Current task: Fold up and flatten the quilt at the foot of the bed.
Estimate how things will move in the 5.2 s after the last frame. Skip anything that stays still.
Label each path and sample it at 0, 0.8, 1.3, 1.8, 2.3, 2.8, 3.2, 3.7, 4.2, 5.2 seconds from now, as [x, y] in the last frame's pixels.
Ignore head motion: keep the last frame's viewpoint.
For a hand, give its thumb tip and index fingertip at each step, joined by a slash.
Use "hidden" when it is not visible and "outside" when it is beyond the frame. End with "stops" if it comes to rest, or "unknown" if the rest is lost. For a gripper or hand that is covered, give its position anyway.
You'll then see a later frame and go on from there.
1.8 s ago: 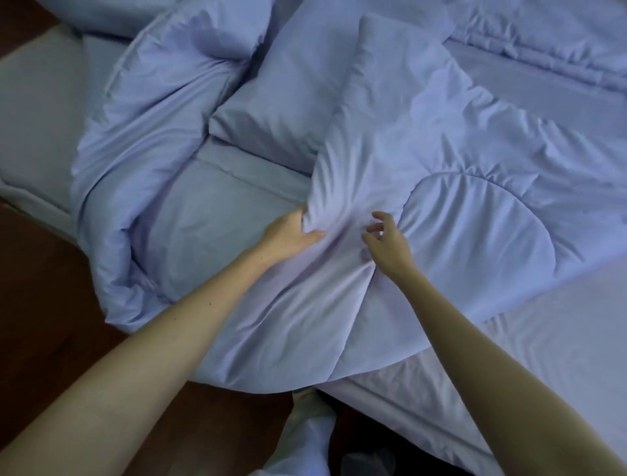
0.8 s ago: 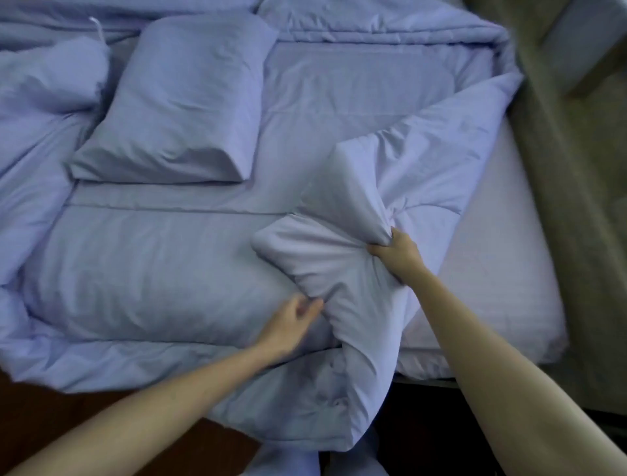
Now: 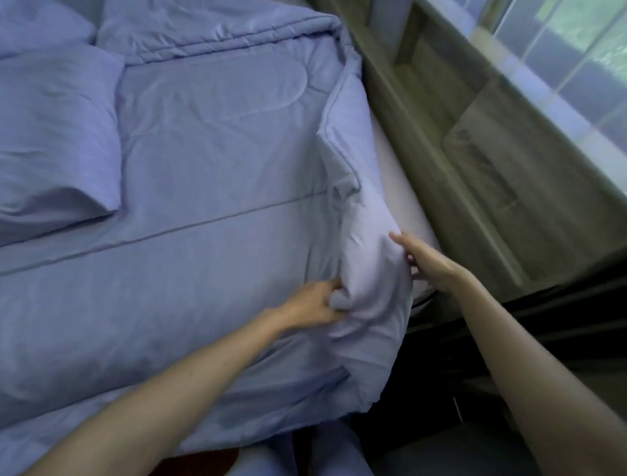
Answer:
lavender quilt: [196, 226] [234, 204] [178, 188] [178, 188] [178, 188] [178, 188] [178, 188] [178, 188] [96, 253] [33, 259]
left hand: [351, 315]/[346, 295] [362, 313]/[371, 298] [252, 278]/[248, 256] outside/[3, 282] outside outside outside outside outside outside
right hand: [385, 235]/[381, 232] [464, 298]/[473, 277] [401, 244]/[405, 231] [79, 239]/[53, 235] outside outside outside outside outside outside

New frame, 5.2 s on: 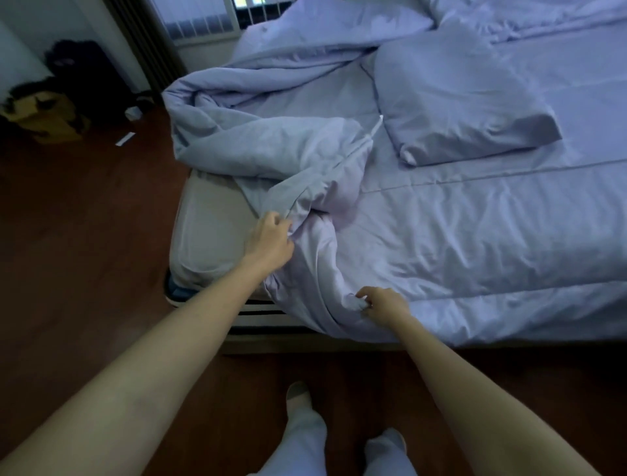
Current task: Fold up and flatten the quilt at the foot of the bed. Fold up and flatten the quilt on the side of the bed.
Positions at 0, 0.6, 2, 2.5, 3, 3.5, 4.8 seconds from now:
lavender quilt: [411, 186] [405, 197] [337, 212] [370, 169] stops
left hand: [288, 238]/[288, 224] [327, 192]/[355, 181] [79, 399]/[62, 395] [58, 290]/[76, 275] outside outside outside
right hand: [367, 308]/[355, 297] [338, 313]/[348, 305] [252, 368]/[261, 343] [160, 298]/[154, 286] outside outside outside

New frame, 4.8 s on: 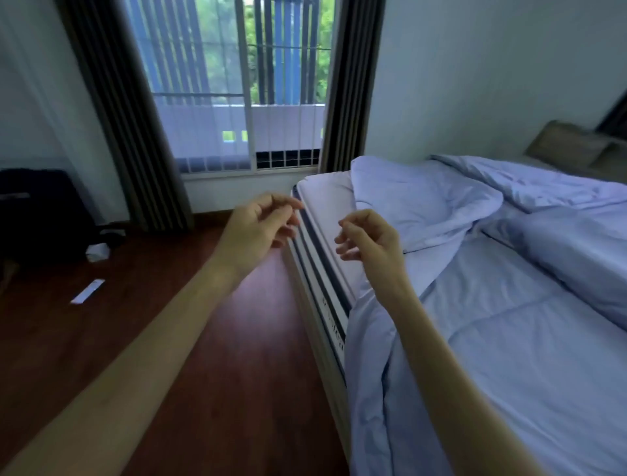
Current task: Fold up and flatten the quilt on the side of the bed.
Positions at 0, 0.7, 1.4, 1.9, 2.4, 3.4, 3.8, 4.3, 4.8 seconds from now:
lavender quilt: [500, 304] [500, 304] [500, 304] [490, 291] [482, 270] [426, 251] [422, 258] [418, 264] [402, 235]
left hand: [286, 205]/[301, 206] [336, 154]/[342, 153] [410, 218]/[415, 222] [417, 238]/[426, 227] [391, 188]/[396, 193] [288, 198]/[286, 196] [304, 200]/[315, 189] [311, 223]/[320, 231] [301, 159]/[306, 161]
right hand: [345, 226]/[343, 228] [392, 174]/[392, 169] [420, 234]/[425, 233] [403, 254]/[414, 261] [381, 223]/[393, 232] [284, 208]/[301, 212] [263, 224]/[268, 224] [242, 214]/[251, 223] [246, 199]/[257, 204]

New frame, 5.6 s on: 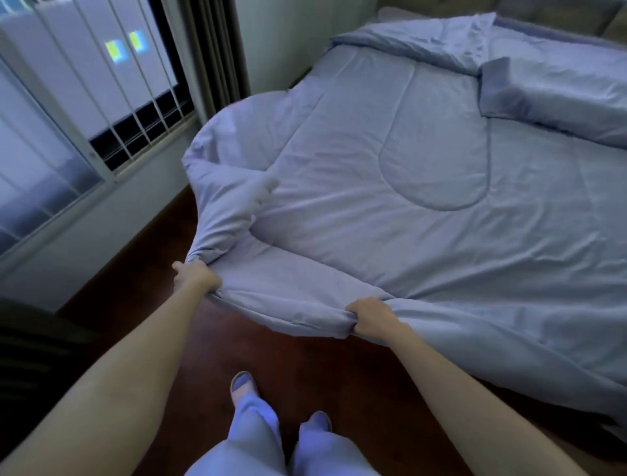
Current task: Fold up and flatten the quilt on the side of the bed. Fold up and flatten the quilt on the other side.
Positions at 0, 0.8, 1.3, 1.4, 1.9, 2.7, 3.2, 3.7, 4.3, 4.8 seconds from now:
lavender quilt: [441, 186] [450, 168] stops
left hand: [211, 289]/[194, 270] [240, 248]/[239, 248] [257, 135]/[269, 140] [240, 109]/[250, 116] outside/[158, 4] outside outside outside outside [353, 1]/[358, 5]
right hand: [355, 324]/[353, 324] [365, 303]/[350, 286] [316, 163]/[308, 163] [301, 132]/[294, 134] [207, 25]/[194, 27] outside outside outside outside [375, 4]/[382, 5]

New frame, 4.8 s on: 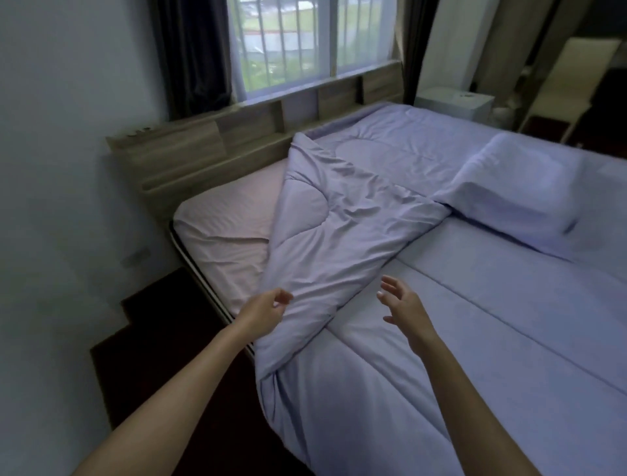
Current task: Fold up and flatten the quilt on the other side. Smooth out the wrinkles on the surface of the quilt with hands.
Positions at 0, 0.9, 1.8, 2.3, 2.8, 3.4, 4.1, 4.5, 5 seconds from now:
lavender quilt: [460, 260] [407, 251] [352, 238] [278, 221] [276, 213] [426, 301] stops
left hand: [280, 306]/[289, 299] [339, 261]/[355, 258] [267, 187]/[273, 181] [124, 210]/[128, 199] [136, 232]/[132, 229] [185, 231]/[190, 228] [246, 233]/[258, 234] [273, 233]/[286, 226] [259, 225]/[269, 221]
right hand: [380, 290]/[380, 277] [305, 298]/[334, 298] [220, 295]/[240, 264] [178, 305]/[184, 294] [180, 321]/[190, 308] [219, 285]/[243, 272] [250, 276]/[267, 273] [287, 279]/[303, 273] [283, 251]/[292, 244]

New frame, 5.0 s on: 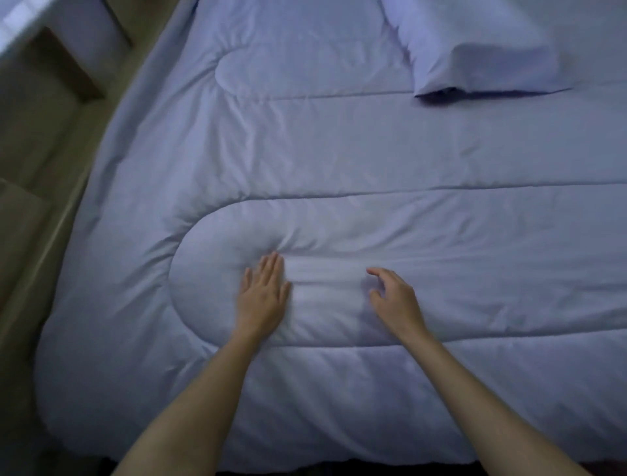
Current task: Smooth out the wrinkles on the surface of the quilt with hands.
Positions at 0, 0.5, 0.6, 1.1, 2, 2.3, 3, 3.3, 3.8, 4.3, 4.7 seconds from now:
left hand: [286, 283]/[276, 260] [114, 324]/[85, 324] [102, 321]/[81, 315] [326, 286]/[326, 264] [320, 310]/[288, 304] [502, 297]/[470, 280] [470, 248]/[442, 229] [519, 231]/[493, 210] [584, 259]/[565, 233] [471, 278]/[435, 257] [608, 253]/[592, 240]
right hand: [376, 292]/[371, 272] [197, 264]/[195, 239] [210, 256]/[211, 231] [440, 304]/[458, 289] [435, 318]/[432, 290] [626, 345]/[620, 327] [526, 238]/[520, 216] outside outside outside outside

